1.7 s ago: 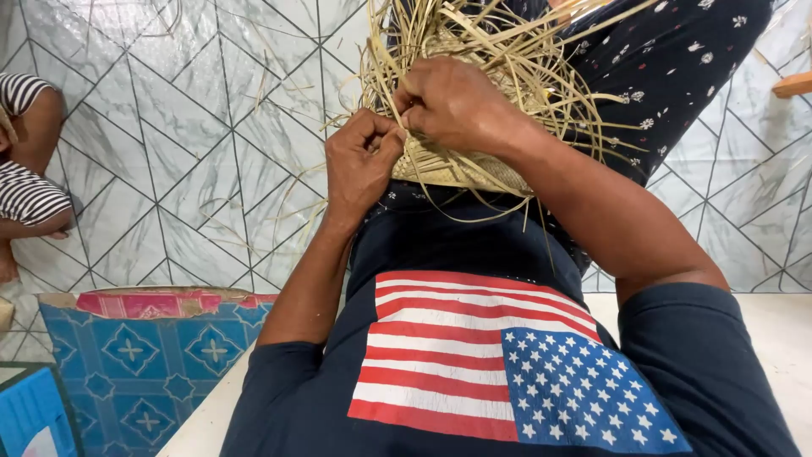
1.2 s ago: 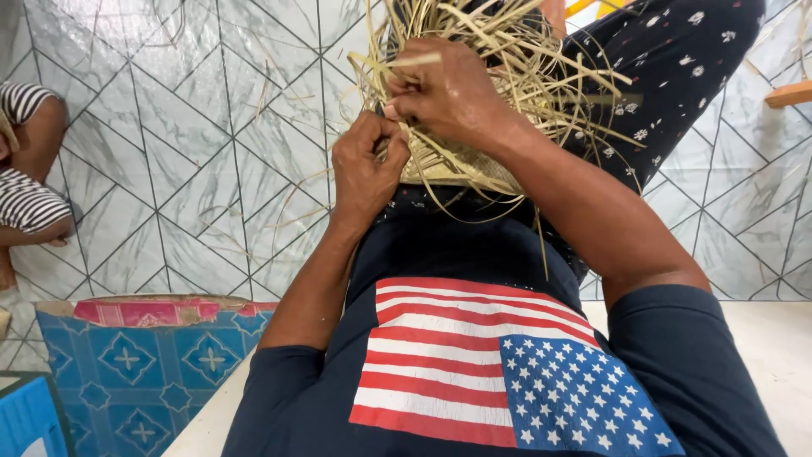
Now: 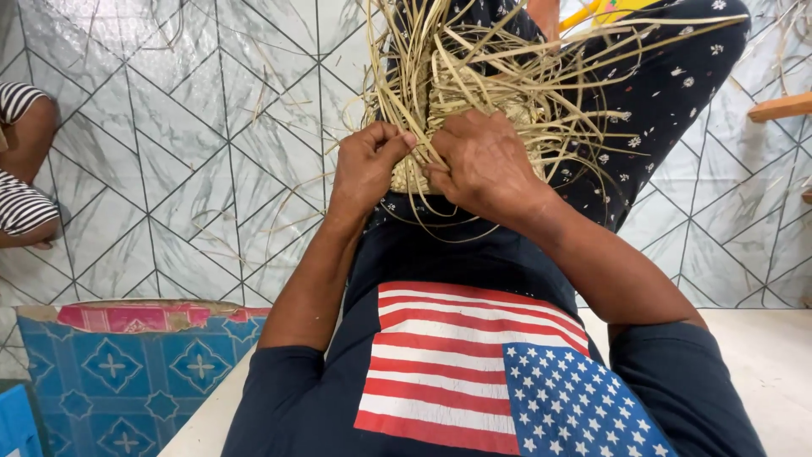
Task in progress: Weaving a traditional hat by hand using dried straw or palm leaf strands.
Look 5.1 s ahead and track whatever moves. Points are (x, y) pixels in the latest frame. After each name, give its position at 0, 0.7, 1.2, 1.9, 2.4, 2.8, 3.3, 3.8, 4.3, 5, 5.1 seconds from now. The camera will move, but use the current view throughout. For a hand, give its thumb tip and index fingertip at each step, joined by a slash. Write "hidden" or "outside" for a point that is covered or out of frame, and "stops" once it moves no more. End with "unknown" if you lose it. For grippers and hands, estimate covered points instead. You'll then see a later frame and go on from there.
right hand: (424, 167)/(451, 161) (408, 151)/(416, 151) (400, 116)/(417, 120) (421, 120)/(391, 87) (407, 117)/(403, 111) (424, 112)/(410, 62) (418, 132)/(426, 123) (400, 108)/(417, 115) (422, 141)/(430, 164) (435, 159)/(444, 158) (419, 149)/(445, 164)

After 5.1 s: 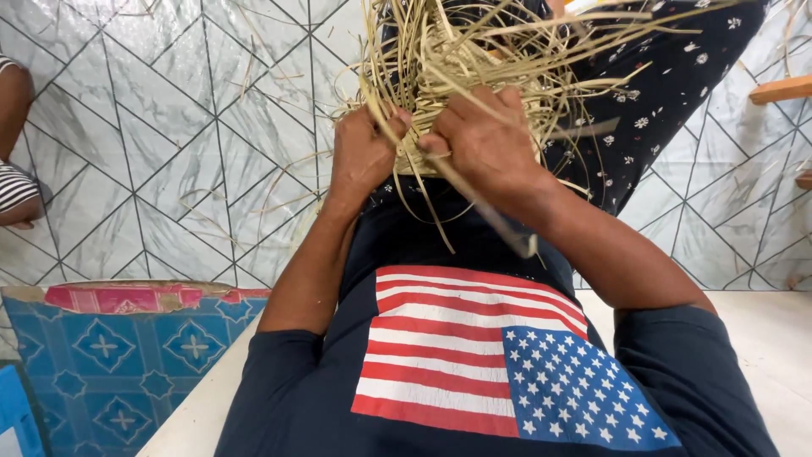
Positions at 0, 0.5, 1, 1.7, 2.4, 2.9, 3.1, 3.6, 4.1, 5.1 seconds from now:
partly woven straw hat: (467, 96) (467, 95) (470, 105) (451, 94) (467, 101) (468, 101) (462, 96) (466, 98) stops
left hand: (402, 121)/(400, 125) (398, 117)/(398, 110) (409, 135)/(408, 128) (411, 123)/(400, 120) (417, 129)/(417, 114) (428, 120)/(411, 125) (420, 114)/(408, 103) (419, 107)/(413, 115) (404, 97)/(408, 102) outside
right hand: (418, 133)/(445, 149) (409, 128)/(439, 136) (436, 110)/(436, 103) (421, 101)/(434, 105) (450, 117)/(450, 100) (404, 97)/(423, 85) (412, 117)/(424, 104) (437, 130)/(453, 147) (718, 143)/(764, 112) (430, 144)/(431, 130)

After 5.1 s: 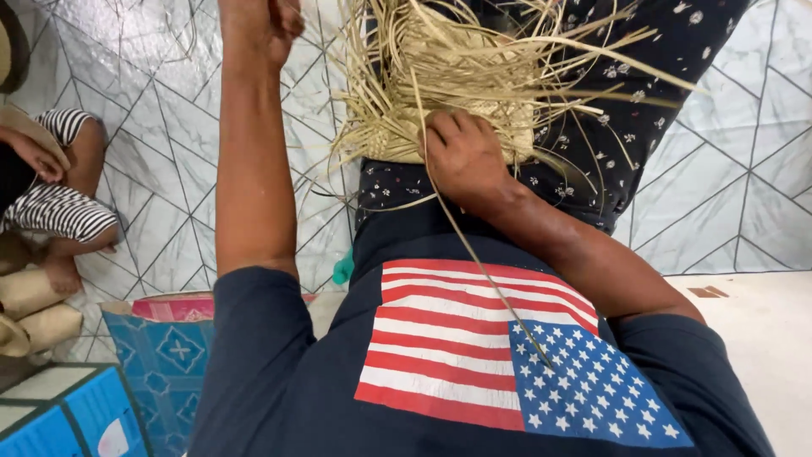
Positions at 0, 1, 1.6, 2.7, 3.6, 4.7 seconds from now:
partly woven straw hat: (459, 91) (447, 97) (446, 99) (501, 78) (505, 84) (532, 86)
left hand: outside (379, 108)/(382, 111) (382, 160)/(378, 159) (444, 95)/(457, 24) (460, 147)/(461, 128) (479, 167)/(470, 158)
right hand: (425, 144)/(424, 131) (431, 129)/(432, 119) (463, 110)/(467, 99) (521, 108)/(528, 63) (530, 162)/(552, 121) (502, 134)/(510, 119)

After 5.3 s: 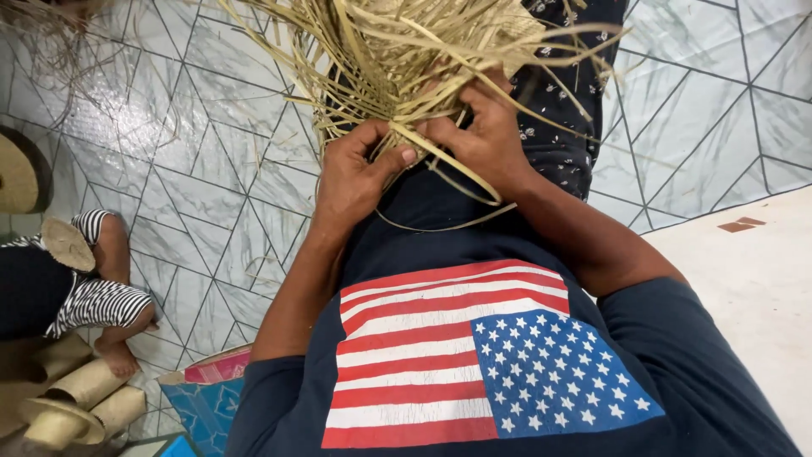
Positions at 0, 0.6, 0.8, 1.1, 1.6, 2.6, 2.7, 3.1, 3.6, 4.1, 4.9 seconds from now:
partly woven straw hat: (431, 61) (433, 63) (433, 61) (426, 55) (419, 52) (389, 93) (388, 91) (372, 84) (377, 88) (378, 112) (405, 97)
left hand: (410, 155)/(405, 141) (397, 159)/(394, 164) (400, 159)/(394, 141) (393, 128)/(386, 134) (398, 143)/(391, 142) (338, 133)/(342, 132) (340, 139)/(343, 131) (333, 154)/(315, 116) (255, 132)/(240, 117) (352, 174)/(307, 109) outside
right hand: (424, 127)/(429, 107) (429, 106)/(422, 95) (424, 118)/(413, 109) (415, 98)/(420, 113) (403, 99)/(399, 95) (371, 145)/(408, 159) (375, 144)/(412, 154) (422, 187)/(409, 153) (451, 180)/(434, 151) (718, 283)/(672, 269) (408, 187)/(405, 97)

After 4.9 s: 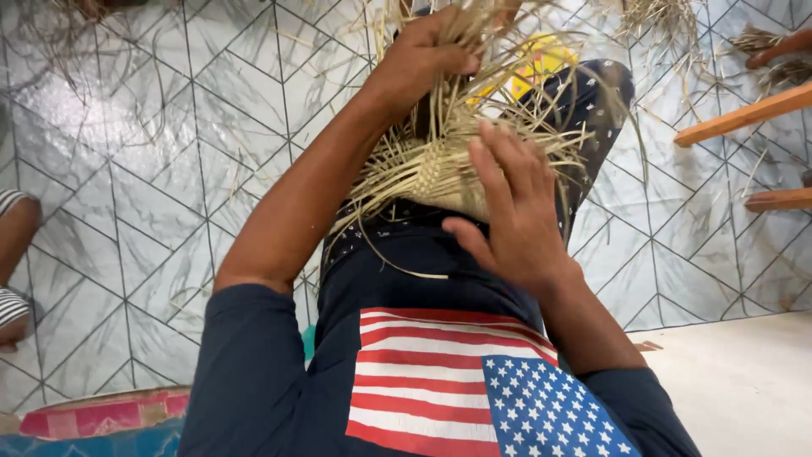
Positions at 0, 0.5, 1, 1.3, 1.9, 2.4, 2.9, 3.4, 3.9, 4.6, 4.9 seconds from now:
partly woven straw hat: (457, 152) (436, 129) (435, 135) (432, 134) (439, 140) (440, 149) stops
left hand: (471, 62)/(476, 52) (317, 40)/(318, 27) (278, 155)/(232, 136) (358, 160)/(345, 153) (376, 167)/(375, 173) (370, 175)/(378, 169) (378, 170)/(382, 171) (376, 167)/(378, 174) (375, 172)/(385, 172) (384, 170)/(382, 171) (383, 170)/(388, 172)
right hand: (442, 221)/(470, 151) (437, 198)/(431, 148) (446, 188)/(429, 155) (444, 188)/(428, 159) (423, 201)/(412, 150) (502, 109)/(518, 24) (631, 417)/(637, 418) (427, 151)/(429, 158) (414, 151)/(415, 134) (400, 157)/(413, 161) (396, 151)/(419, 159)

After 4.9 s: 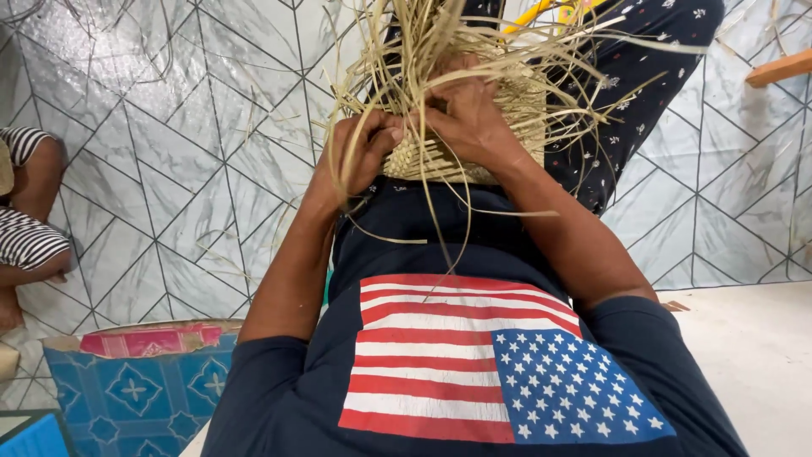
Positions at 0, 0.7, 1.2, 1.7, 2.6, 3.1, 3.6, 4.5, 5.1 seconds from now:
partly woven straw hat: (464, 112) (470, 113) (466, 108) (469, 106) (468, 108) (467, 107) (467, 98) (469, 95) (453, 88)
left hand: (397, 137)/(402, 139) (401, 140)/(397, 153) (395, 140)/(395, 147) (387, 137)/(387, 140) (386, 131)/(379, 143) (407, 130)/(386, 151) (411, 119)/(426, 93) (411, 98)/(412, 86) (411, 102)/(413, 96)
right hand: (411, 114)/(437, 124) (402, 122)/(423, 119) (424, 122)/(424, 112) (418, 111)/(425, 97) (423, 115)/(436, 114) (438, 114)/(439, 102) (449, 157)/(460, 107) (438, 171)/(450, 104) (452, 172)/(438, 129)

